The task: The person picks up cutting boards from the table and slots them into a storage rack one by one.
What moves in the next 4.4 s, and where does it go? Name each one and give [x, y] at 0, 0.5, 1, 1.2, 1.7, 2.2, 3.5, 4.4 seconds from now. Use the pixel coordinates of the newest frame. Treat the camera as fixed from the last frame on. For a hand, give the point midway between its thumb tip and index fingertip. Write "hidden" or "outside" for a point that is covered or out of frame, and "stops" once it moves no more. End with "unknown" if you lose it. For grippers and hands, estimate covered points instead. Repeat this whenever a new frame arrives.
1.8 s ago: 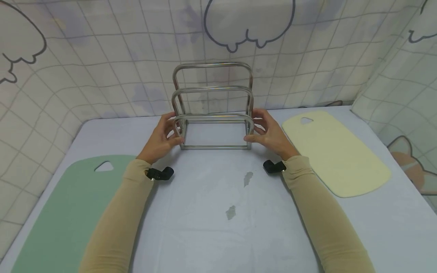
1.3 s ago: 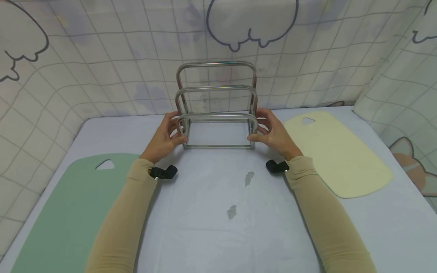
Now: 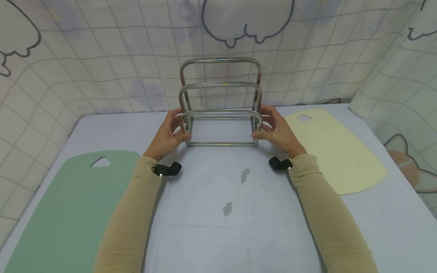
right hand: [252, 122] [254, 123] [256, 123] [257, 122] [256, 122] [256, 122] [256, 122] [262, 123]

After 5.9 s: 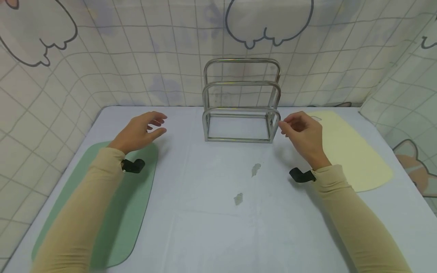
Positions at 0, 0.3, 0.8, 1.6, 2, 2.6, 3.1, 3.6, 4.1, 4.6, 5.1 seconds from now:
left hand: [168, 125] [161, 127] [151, 132] [142, 137] [137, 139] [132, 143] [128, 147] [121, 153] [118, 158] [114, 159] [110, 160]
right hand: [279, 123] [276, 126] [268, 131] [252, 136] [240, 140] [227, 145] [218, 149] [206, 155] [195, 161] [184, 167] [173, 174]

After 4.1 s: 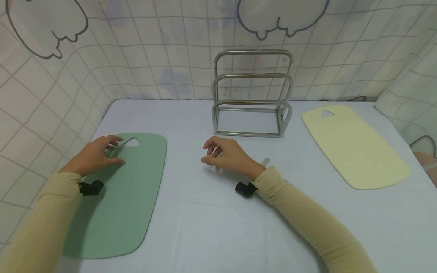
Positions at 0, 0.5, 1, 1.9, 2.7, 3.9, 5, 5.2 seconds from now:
left hand: [128, 151] [124, 152] [120, 153] [112, 153] [111, 158] [107, 158] stops
right hand: [204, 155] [194, 161] [182, 168] [170, 173] [168, 169] [169, 171] stops

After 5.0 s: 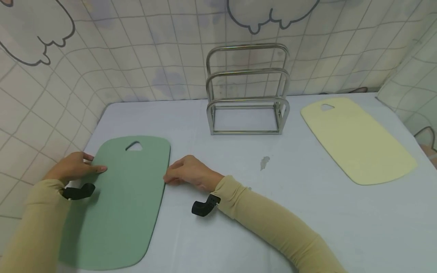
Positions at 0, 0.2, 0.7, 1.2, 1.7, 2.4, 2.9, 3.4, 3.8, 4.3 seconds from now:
green cutting board: [119, 195] [118, 195] [118, 195] [118, 193] [120, 191] [120, 191] [119, 191] [119, 189] [118, 189] [117, 186]
left hand: [103, 163] [103, 162] [102, 162] [101, 161] [101, 160] [99, 160] [98, 159] [97, 159] [95, 158] [93, 156]
right hand: [166, 177] [168, 177] [167, 176] [165, 174] [169, 169] [169, 168] [169, 168] [169, 167] stops

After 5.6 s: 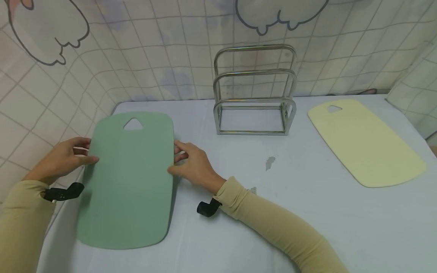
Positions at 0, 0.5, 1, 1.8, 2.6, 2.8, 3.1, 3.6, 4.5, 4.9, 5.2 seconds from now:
green cutting board: [128, 177] [126, 175] [125, 174] [123, 171] [124, 164] [123, 162] [122, 161] [122, 154] [127, 139] [128, 133] [130, 126]
left hand: [98, 149] [95, 147] [94, 147] [90, 143] [85, 138] [83, 136] [81, 134] [81, 131] [79, 120] [79, 117] [81, 113]
right hand: [173, 154] [173, 153] [172, 153] [168, 154] [171, 148] [171, 145] [171, 144] [172, 139] [178, 127] [181, 123] [185, 117]

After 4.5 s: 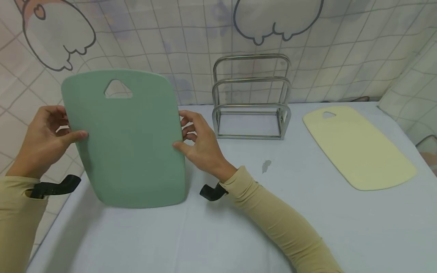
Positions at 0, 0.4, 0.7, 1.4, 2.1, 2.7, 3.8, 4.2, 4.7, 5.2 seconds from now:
green cutting board: [129, 141] [130, 135] [133, 129] [139, 115] [138, 111] [135, 111] stops
left hand: [85, 123] [85, 119] [87, 116] [92, 108] [94, 106] [90, 108] stops
right hand: [178, 130] [181, 126] [185, 120] [192, 109] [191, 104] [188, 102] stops

